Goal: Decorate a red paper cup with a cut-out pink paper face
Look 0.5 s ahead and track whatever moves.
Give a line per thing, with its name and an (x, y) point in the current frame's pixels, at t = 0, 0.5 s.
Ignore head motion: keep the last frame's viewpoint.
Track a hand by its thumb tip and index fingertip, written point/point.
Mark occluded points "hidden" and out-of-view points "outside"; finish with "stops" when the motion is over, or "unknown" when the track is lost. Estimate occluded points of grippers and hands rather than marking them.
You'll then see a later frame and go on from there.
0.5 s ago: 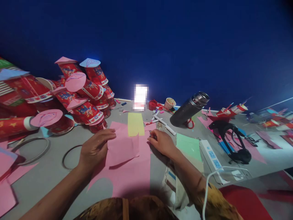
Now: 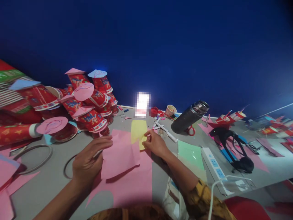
small pink paper sheet: (120, 157) (134, 149)
yellow paper piece: (139, 133) (124, 165)
left hand: (105, 148)/(112, 146) (120, 151)/(126, 153)
right hand: (145, 143)/(144, 137) (158, 151)/(155, 150)

